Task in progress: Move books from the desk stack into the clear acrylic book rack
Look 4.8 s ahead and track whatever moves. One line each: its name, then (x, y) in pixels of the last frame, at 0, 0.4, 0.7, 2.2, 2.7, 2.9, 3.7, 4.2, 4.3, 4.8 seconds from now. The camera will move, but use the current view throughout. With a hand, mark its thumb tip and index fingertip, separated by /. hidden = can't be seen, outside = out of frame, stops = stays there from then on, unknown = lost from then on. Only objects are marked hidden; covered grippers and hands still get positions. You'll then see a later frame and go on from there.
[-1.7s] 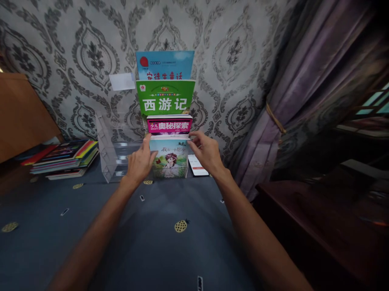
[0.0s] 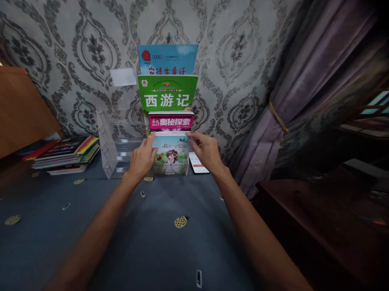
left hand: (155, 149)/(155, 135) (155, 149)/(154, 134) (156, 149)/(155, 134) (156, 152)/(149, 134) (158, 154)/(150, 133) (150, 151)/(147, 138) (136, 162)/(138, 162) (75, 151)/(66, 148) (79, 149)/(64, 143) (83, 153)/(72, 150)
right hand: (191, 140)/(184, 135) (191, 140)/(184, 134) (190, 141)/(184, 135) (187, 141)/(181, 137) (187, 140)/(182, 138) (173, 150)/(168, 151) (137, 204)/(139, 206) stops

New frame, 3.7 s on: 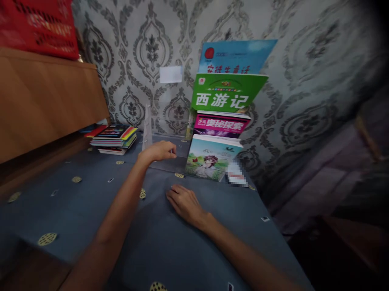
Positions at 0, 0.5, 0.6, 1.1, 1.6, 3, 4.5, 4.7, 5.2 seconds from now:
blue Earth-cover book with a black back: (112, 133) (112, 133) (112, 133) (115, 131) (115, 131) (111, 143) (160, 221) (178, 228) (192, 234)
left hand: (173, 156)/(174, 156) (122, 136)/(115, 133) (125, 135)/(114, 128) (126, 139)/(117, 135) (122, 139)/(116, 135) (108, 155)/(112, 146) (143, 206)/(143, 197) (158, 210)/(154, 203) (173, 213)/(176, 207)
right hand: (168, 196)/(168, 199) (167, 194)/(167, 199) (168, 194)/(167, 198) (168, 194)/(168, 198) (168, 194)/(168, 198) (168, 194)/(167, 197) (174, 191)/(175, 199) (184, 194)/(186, 199) (182, 215)/(177, 209)

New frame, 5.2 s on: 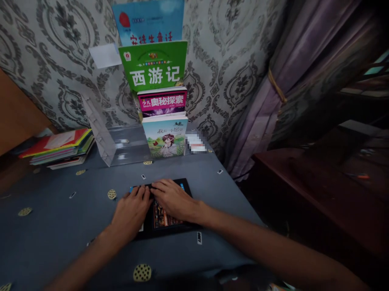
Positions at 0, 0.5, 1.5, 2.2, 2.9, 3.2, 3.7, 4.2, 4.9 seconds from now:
blue Earth-cover book with a black back: (162, 210) (164, 208) (161, 193) (162, 174) (163, 170) stops
left hand: (147, 200)/(150, 193) (156, 216)/(148, 196) (141, 207)/(146, 208) (135, 174)/(137, 188) (128, 140)/(141, 150) (128, 136)/(140, 152) (145, 165)/(152, 166) (144, 173)/(154, 166) (137, 161)/(152, 160)
right hand: (155, 198)/(150, 194) (179, 191)/(171, 185) (186, 182)/(183, 194) (180, 181)/(176, 171) (180, 138)/(173, 147) (174, 133)/(172, 146) (171, 171)/(170, 171) (170, 173)/(168, 173) (175, 166)/(170, 171)

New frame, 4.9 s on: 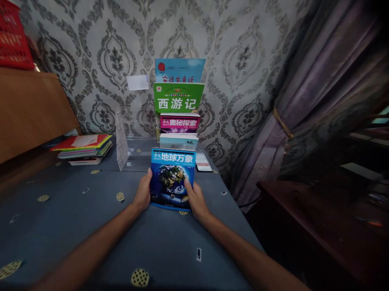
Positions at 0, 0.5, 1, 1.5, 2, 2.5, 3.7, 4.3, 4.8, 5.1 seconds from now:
blue Earth-cover book with a black back: (172, 179) (159, 204) (155, 209) (156, 208) (158, 205) (168, 192) (165, 203) (175, 207) stops
left hand: (152, 167)/(163, 169) (158, 181)/(155, 184) (158, 188)/(156, 186) (157, 188)/(156, 185) (158, 182)/(151, 187) (160, 169)/(155, 177) (159, 179)/(157, 184) (158, 190)/(160, 188) (155, 183)/(159, 179) (154, 184)/(158, 179)
right hand: (185, 177)/(177, 183) (190, 174)/(190, 172) (166, 196)/(162, 185) (173, 207)/(171, 195) (157, 233)/(151, 226) (188, 188)/(197, 194) (185, 185)/(183, 193) (184, 186)/(183, 185) (176, 191)/(170, 185) (157, 212)/(148, 207)

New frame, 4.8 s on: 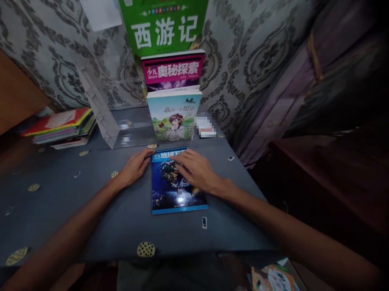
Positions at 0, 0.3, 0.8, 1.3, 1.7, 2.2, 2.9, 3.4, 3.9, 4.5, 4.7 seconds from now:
blue Earth-cover book with a black back: (177, 181) (177, 181) (176, 182) (158, 186) (161, 185) (161, 186) (164, 186) (160, 176) (164, 173) stops
left hand: (150, 159)/(155, 153) (149, 160)/(155, 153) (161, 171)/(158, 155) (154, 170)/(154, 158) (193, 181)/(188, 175) (192, 177)/(185, 178) (157, 193)/(174, 185) (150, 203)/(163, 190) (171, 202)/(175, 188) (167, 200)/(174, 192) (170, 202)/(173, 192)
right hand: (175, 165)/(167, 159) (156, 190)/(146, 186) (184, 154)/(179, 151) (190, 153)/(185, 157) (192, 152)/(191, 159) (194, 150)/(192, 158) (193, 156)/(193, 166) (186, 147)/(183, 153) (182, 158)/(177, 160) (181, 176)/(178, 183) (179, 184)/(174, 188)

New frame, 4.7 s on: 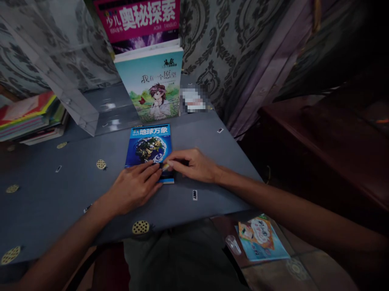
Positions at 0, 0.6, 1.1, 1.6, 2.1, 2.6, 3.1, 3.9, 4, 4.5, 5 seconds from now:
blue Earth-cover book with a black back: (150, 154) (149, 154) (149, 154) (148, 156) (144, 156) (141, 155) (143, 151) (157, 127) (156, 123) (151, 106) (143, 74)
left hand: (160, 182)/(163, 172) (158, 181)/(167, 172) (151, 162)/(156, 155) (138, 142)/(139, 133) (131, 137)/(132, 132) (131, 137)/(132, 134) (128, 137)/(128, 132) (137, 114)/(137, 111) (136, 110)/(136, 107) (129, 90)/(129, 92) (116, 61)/(118, 64)
right hand: (167, 163)/(163, 168) (166, 152)/(161, 152) (163, 139)/(164, 130) (163, 191)/(161, 157) (164, 189)/(160, 157) (165, 175)/(161, 154) (169, 160)/(161, 143) (180, 125)/(173, 117) (180, 121)/(172, 114) (178, 105)/(170, 101) (174, 78)/(165, 76)

